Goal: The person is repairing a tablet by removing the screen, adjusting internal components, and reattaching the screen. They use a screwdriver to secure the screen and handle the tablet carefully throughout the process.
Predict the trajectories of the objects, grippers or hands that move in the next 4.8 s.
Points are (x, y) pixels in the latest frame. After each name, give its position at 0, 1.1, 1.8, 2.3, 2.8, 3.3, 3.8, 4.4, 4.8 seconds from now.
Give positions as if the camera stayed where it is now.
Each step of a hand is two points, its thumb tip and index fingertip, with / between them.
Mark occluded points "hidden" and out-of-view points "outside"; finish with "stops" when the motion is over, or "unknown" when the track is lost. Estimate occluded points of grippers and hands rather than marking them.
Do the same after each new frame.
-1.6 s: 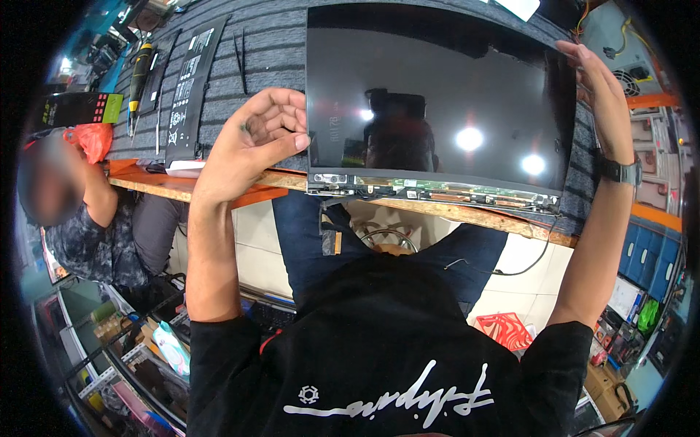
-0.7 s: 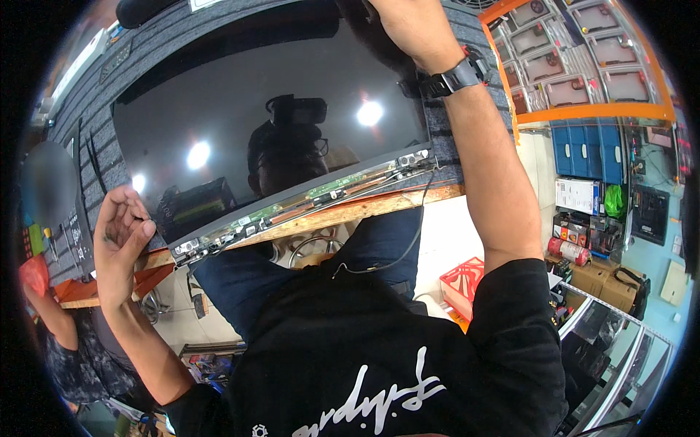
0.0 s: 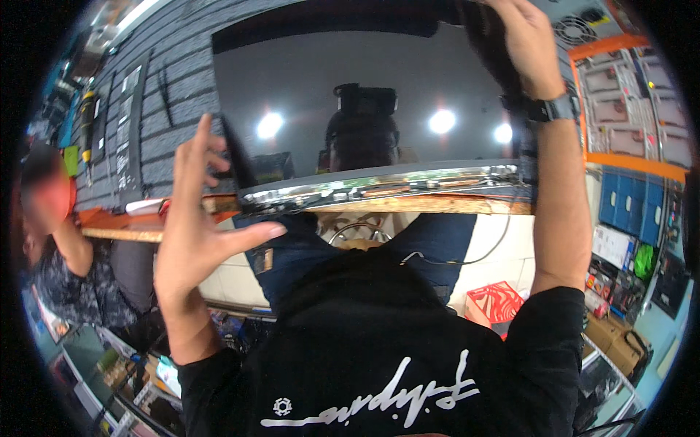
glossy black display panel: (366, 96) (352, 90) (351, 89) (351, 89) (349, 88) (359, 94) (397, 89) (397, 96) (391, 94)
left hand: (277, 238)/(212, 118) (282, 208)/(209, 112) (285, 207)/(203, 111) (281, 209)/(198, 113) (283, 208)/(197, 110) (277, 210)/(198, 114) (263, 208)/(192, 120) stops
right hand: outside outside outside outside outside outside/(480, 4) outside/(469, 1) outside/(472, 4) outside

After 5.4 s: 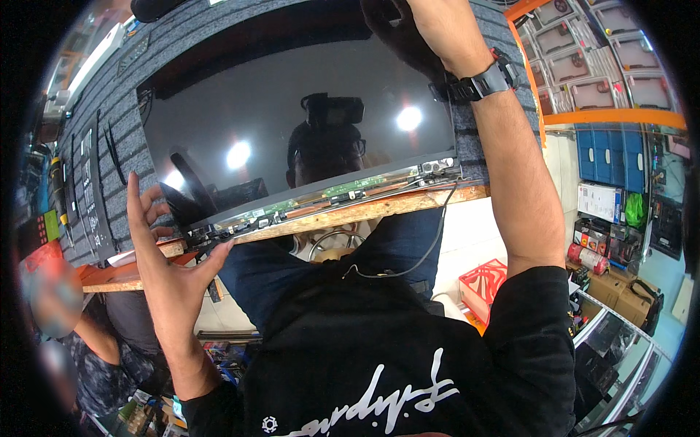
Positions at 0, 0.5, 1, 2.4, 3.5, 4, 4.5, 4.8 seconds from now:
glossy black display panel: (293, 107) (281, 112) (267, 113) (270, 110) (271, 112) (275, 109) (270, 113) (319, 95)
left hand: (220, 244)/(136, 177) (225, 242)/(136, 171) (231, 241)/(136, 171) (233, 235)/(137, 166) (234, 234)/(139, 167) (235, 233)/(140, 168) (237, 245)/(141, 166) (122, 98)/(113, 69)

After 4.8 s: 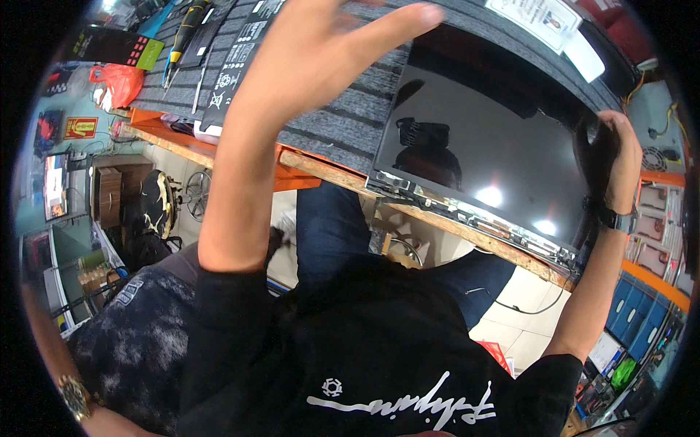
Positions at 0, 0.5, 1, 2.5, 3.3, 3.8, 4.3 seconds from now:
glossy black display panel: (498, 137) (490, 143) (483, 136) (515, 168) (473, 160) (492, 155) (523, 159)
left hand: (428, 14)/outside (472, 37)/(471, 29) (453, 33)/(456, 35) (395, 23)/(396, 20) (409, 32)/(411, 24) (421, 37)/(422, 30) (427, 39)/(431, 30)
right hand: (619, 116)/(601, 117) (618, 119)/(600, 120) (613, 118)/(596, 120) (613, 128)/(598, 145) (612, 130)/(604, 124) (565, 290)/(588, 246) (551, 286)/(578, 256)

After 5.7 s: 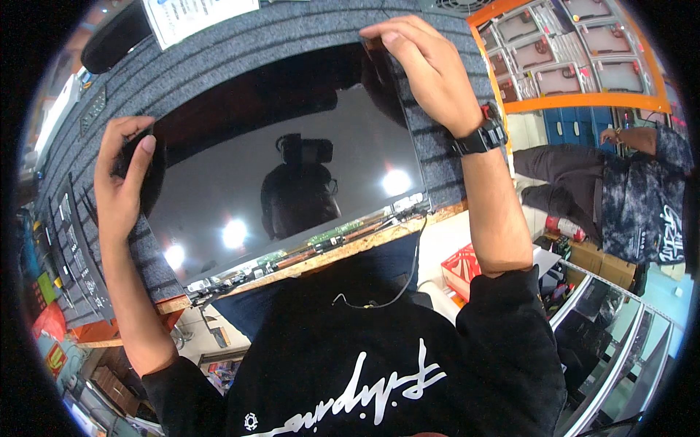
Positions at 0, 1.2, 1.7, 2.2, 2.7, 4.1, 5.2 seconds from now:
glossy black display panel: (279, 155) (279, 166) (267, 165) (267, 161) (272, 152) stops
left hand: (149, 139)/(148, 125) (149, 129)/(154, 116) (169, 119)/(164, 114) (168, 121)/(165, 112) (166, 131)/(162, 104) (128, 198)/(120, 172) (201, 319)/(191, 284)
right hand: (391, 36)/(374, 29) (376, 27)/(381, 35) (478, 185)/(468, 148) (449, 212)/(446, 166) (459, 210)/(445, 173) (444, 52)/(428, 24) (482, 191)/(475, 176)

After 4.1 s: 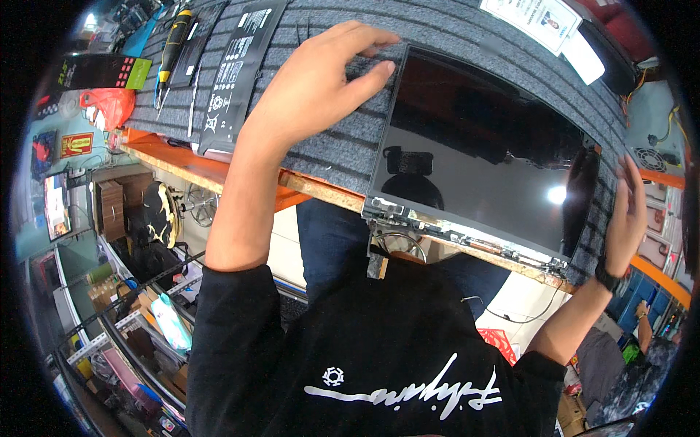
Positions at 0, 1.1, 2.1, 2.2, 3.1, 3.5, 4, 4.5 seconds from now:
left hand: (383, 72)/(392, 47) (339, 226)/(377, 191) (342, 223)/(358, 190) (340, 219)/(356, 189) (351, 109)/(366, 88) (341, 98)/(350, 74) (330, 91)/(332, 66) (353, 106)/(345, 90)
right hand: (622, 185)/(625, 159) (590, 287)/(593, 275) (571, 281)/(566, 264) (571, 281)/(568, 266) (598, 223)/(602, 210) (632, 356)/(639, 358) (612, 365)/(614, 369) (610, 355)/(612, 359)

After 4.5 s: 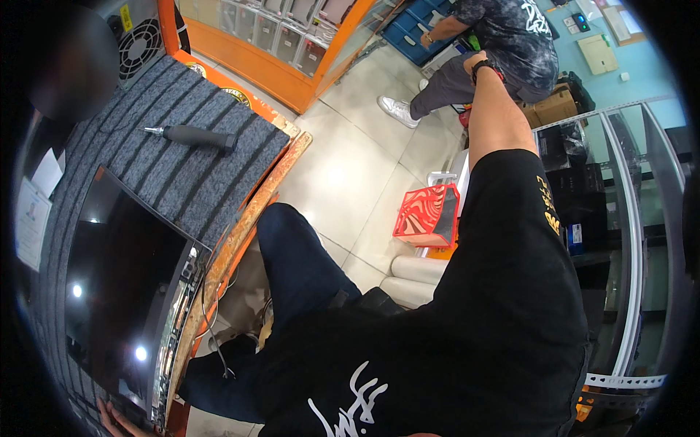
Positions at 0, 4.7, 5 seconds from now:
right hand: (463, 70)/(469, 66) (277, 106)/(277, 80) (265, 148)/(252, 136)

